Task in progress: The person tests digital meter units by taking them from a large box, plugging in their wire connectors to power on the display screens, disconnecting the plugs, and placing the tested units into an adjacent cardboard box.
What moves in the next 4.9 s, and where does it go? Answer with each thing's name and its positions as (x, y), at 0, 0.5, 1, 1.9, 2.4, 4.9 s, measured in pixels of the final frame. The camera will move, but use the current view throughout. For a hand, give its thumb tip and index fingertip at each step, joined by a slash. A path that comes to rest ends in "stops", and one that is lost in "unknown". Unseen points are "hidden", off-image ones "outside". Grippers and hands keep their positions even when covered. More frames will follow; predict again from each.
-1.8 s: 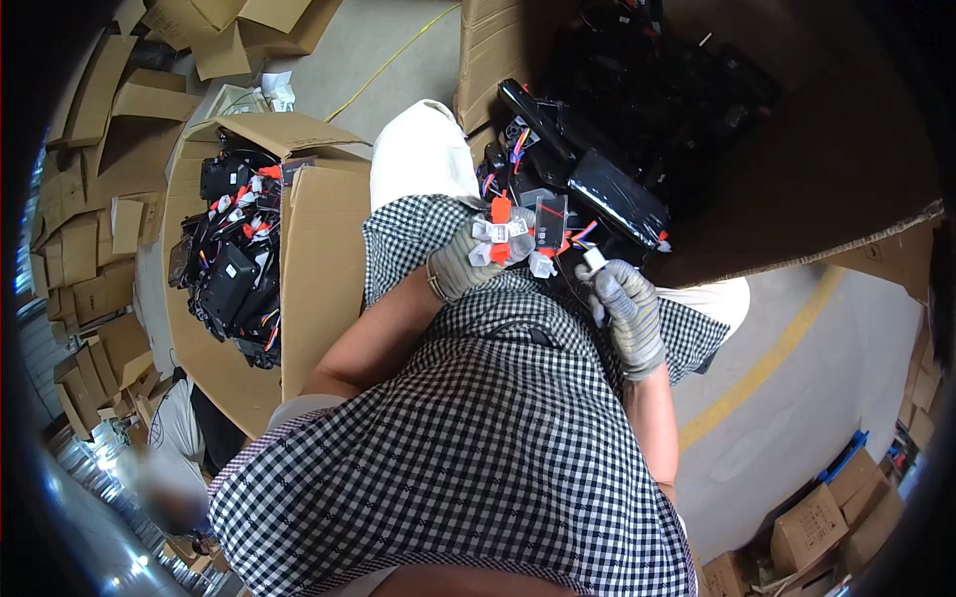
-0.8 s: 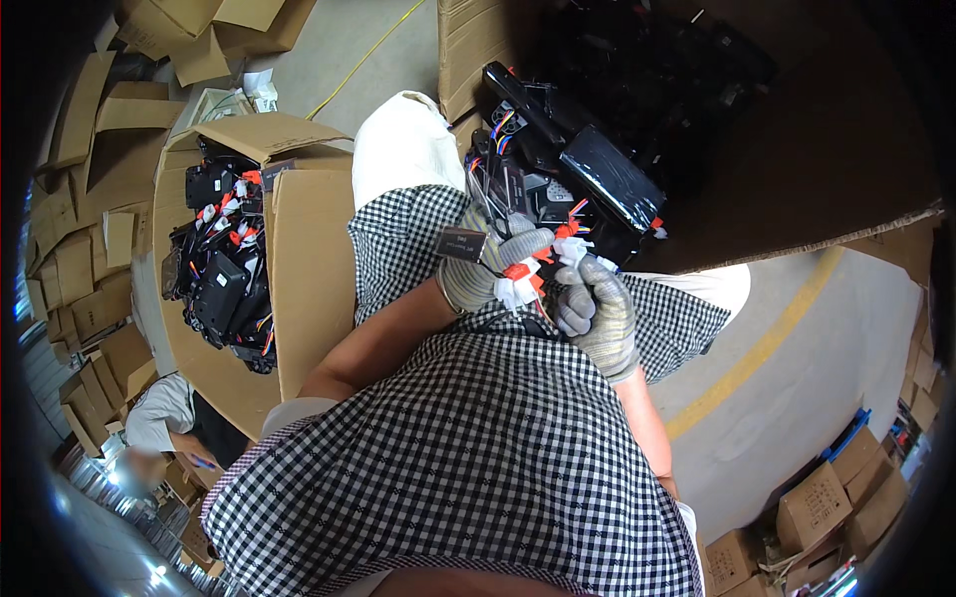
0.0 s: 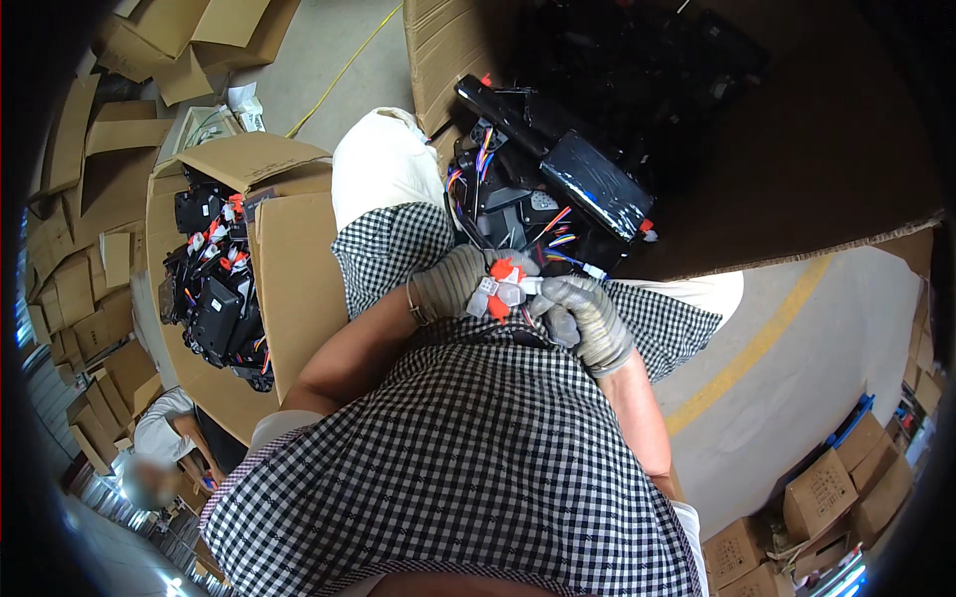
white test plug with multicolored wires: (530, 285) (531, 273) (603, 219) (530, 226) (591, 236) (570, 294)
bunch of black meters with red and white connectors: (520, 233) (518, 224) (511, 206) (508, 186) (510, 189) (153, 353)
left hand: (514, 290)/(529, 270) (514, 279)/(526, 269) (467, 227)/(503, 211) (475, 205)/(513, 178) (492, 207)/(507, 198) (87, 402)/(80, 398)
right hand: (556, 281)/(540, 304) (553, 268)/(541, 289) (615, 222)/(599, 215) (540, 234)/(542, 235) (600, 243)/(586, 257) (585, 294)/(569, 304)

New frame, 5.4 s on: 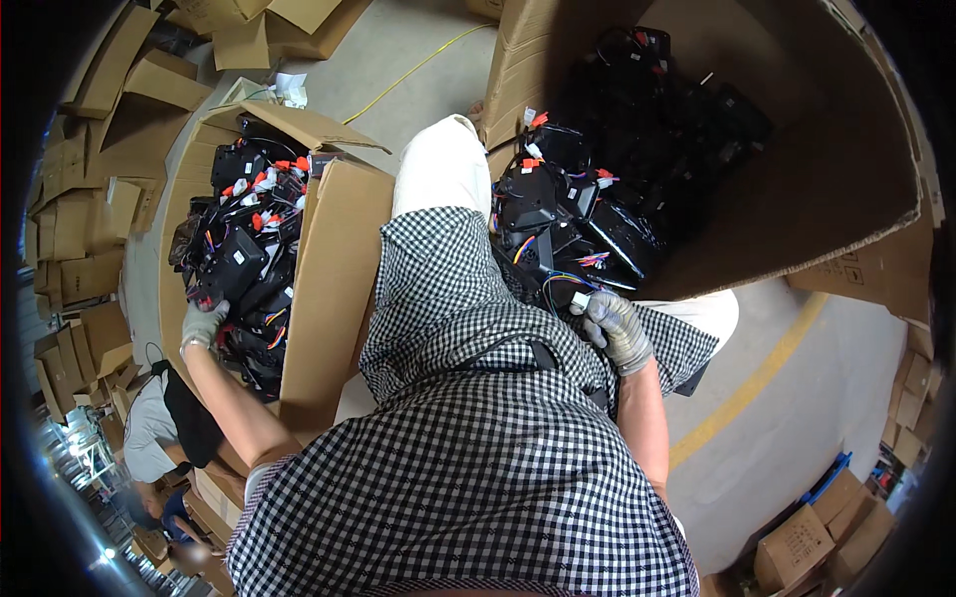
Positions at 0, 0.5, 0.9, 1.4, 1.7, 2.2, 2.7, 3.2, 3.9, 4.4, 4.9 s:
white test plug with multicolored wires: (580, 301) (585, 299) (580, 295) (633, 291) (586, 278) (566, 310) (544, 342) (523, 374) (550, 319) (561, 317) (555, 309)
black digital meter with cable: hidden hidden (557, 180) (580, 191) (550, 219) (560, 238) (547, 238) (478, 170) (231, 175) (233, 166) (233, 166)
left hand: (226, 290)/(215, 293) (566, 175)/(563, 152) (574, 119)/(571, 119) (605, 249)/(614, 210) (570, 280)/(574, 269) (586, 303)/(593, 295) (536, 200)/(538, 185) (449, 188)/(457, 157) (284, 202)/(288, 173) (440, 137)/(445, 141) (484, 155)/(485, 149)
right hand: (594, 302)/(579, 313) (599, 300)/(585, 308) (597, 294)/(580, 304) (645, 299)/(619, 300) (598, 288)/(588, 299) (542, 261)/(525, 264) (548, 342)/(539, 339) (535, 376)/(535, 387) (557, 325)/(554, 343) (569, 326)/(557, 341) (560, 319)/(557, 340)

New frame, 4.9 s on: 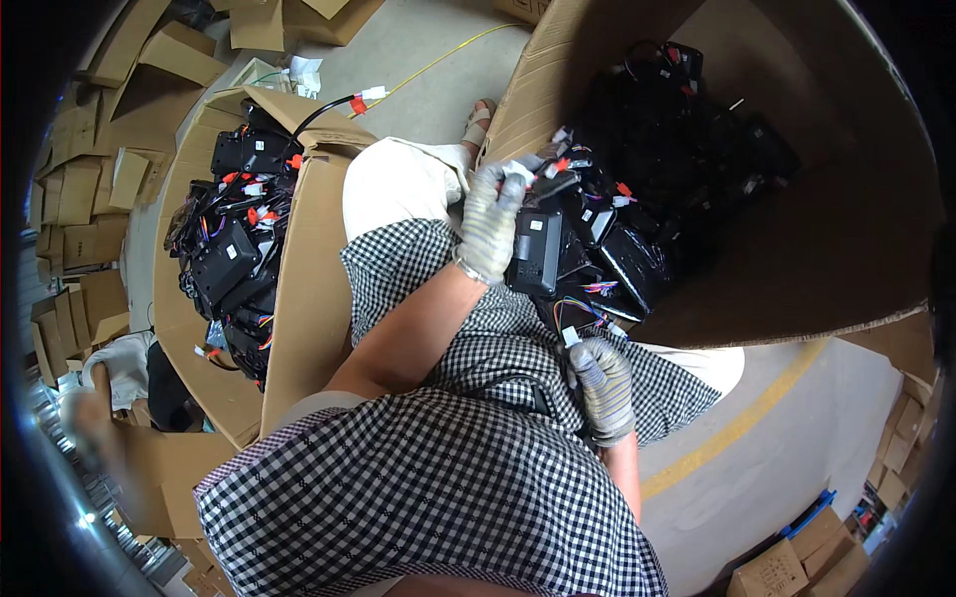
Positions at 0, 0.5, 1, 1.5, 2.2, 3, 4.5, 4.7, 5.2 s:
white test plug with multicolored wires: (571, 337) (572, 334) (550, 357) (529, 355) (504, 396) hidden hidden (602, 326) (600, 317)
black digital meter with cable: (571, 182) (527, 215) (504, 247) (499, 250) (467, 203) (258, 139) hidden hidden hidden
large cardboard box of meters: (702, 176) (702, 176) (702, 176) (702, 176) (702, 176) (720, 170) (725, 209) stops
black digital meter with cable: hidden hidden hidden hidden hidden hidden (633, 199) (659, 231) (656, 230)
left hand: (518, 176)/(519, 170) (552, 329)/(561, 328) (541, 348)/(542, 342) (478, 246)/(470, 246) (417, 197)/(443, 168) (373, 177)/(385, 152) (628, 233)/(624, 226) (684, 187)/(677, 186) (553, 267)/(571, 233)
right hand: (574, 348)/(568, 368) (576, 349)/(577, 352) (557, 364)/(549, 374) (540, 367)/(526, 359) (519, 395)/(505, 391) (740, 258)/(744, 264) (738, 404)/(727, 400) (614, 340)/(604, 343) (606, 328)/(588, 338)

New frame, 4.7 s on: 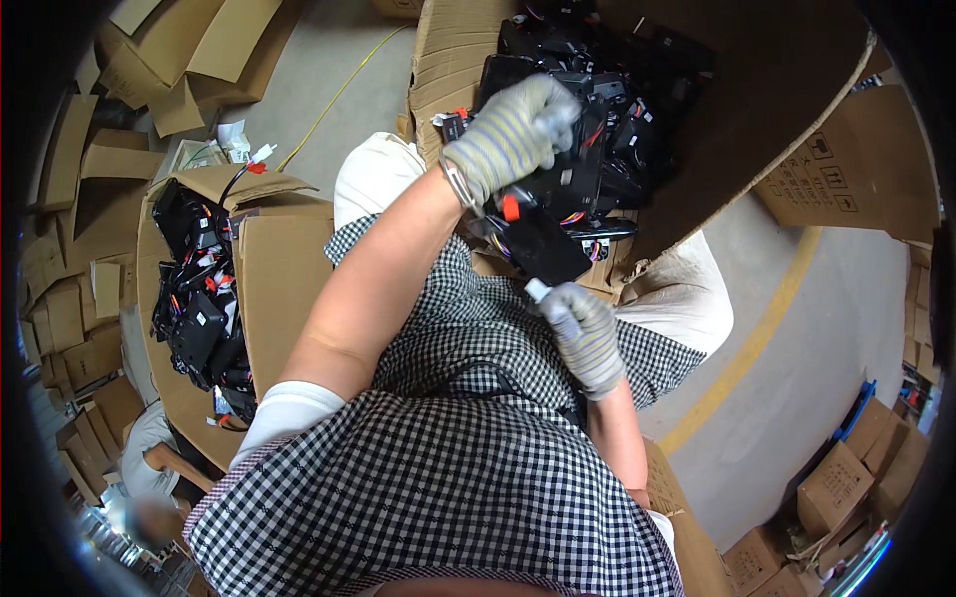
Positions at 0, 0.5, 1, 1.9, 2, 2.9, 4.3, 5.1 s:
white test plug with multicolored wires: (538, 291) (536, 281) (551, 266) (482, 333) (479, 331) (484, 319) (535, 319) (524, 256)
black digital meter with cable: (565, 172) (556, 172) (544, 223) (545, 207) (547, 208) (552, 206) (537, 266) (571, 218)
black digital meter with cable: hidden hidden hidden (550, 143) (550, 143) (550, 143) (547, 161) (510, 196)
left hand: (574, 114)/(571, 116) (448, 252)/(467, 208) (366, 268)/(400, 184) (449, 335)/(475, 295) (445, 337)/(472, 298) (448, 310)/(453, 282) (484, 170)/(507, 175) (479, 274)/(483, 252)
right hand: (553, 302)/(548, 307) (544, 292)/(531, 306) (560, 277)/(540, 291) (499, 323)/(484, 346) (500, 328)/(481, 349) (507, 320)/(494, 338) (546, 325)/(552, 323) (533, 264)/(517, 288)

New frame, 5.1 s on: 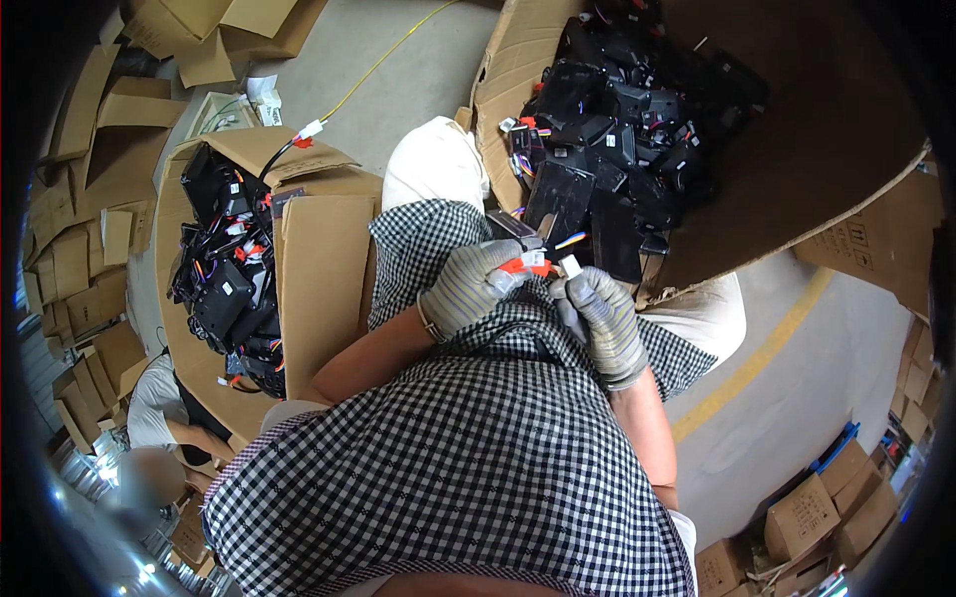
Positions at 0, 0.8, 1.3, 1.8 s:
white test plug with multicolored wires: (569, 267) (529, 298) (604, 202) (667, 151)
black digital meter with cable: (614, 236) (618, 238) (622, 212) (631, 240)
left hand: (521, 274)/(527, 254) (492, 304)/(500, 279) (515, 286)/(522, 266) (517, 254)/(520, 248)
right hand: (577, 277)/(557, 295) (544, 319)/(528, 317) (619, 224)/(601, 233) (671, 155)/(655, 157)

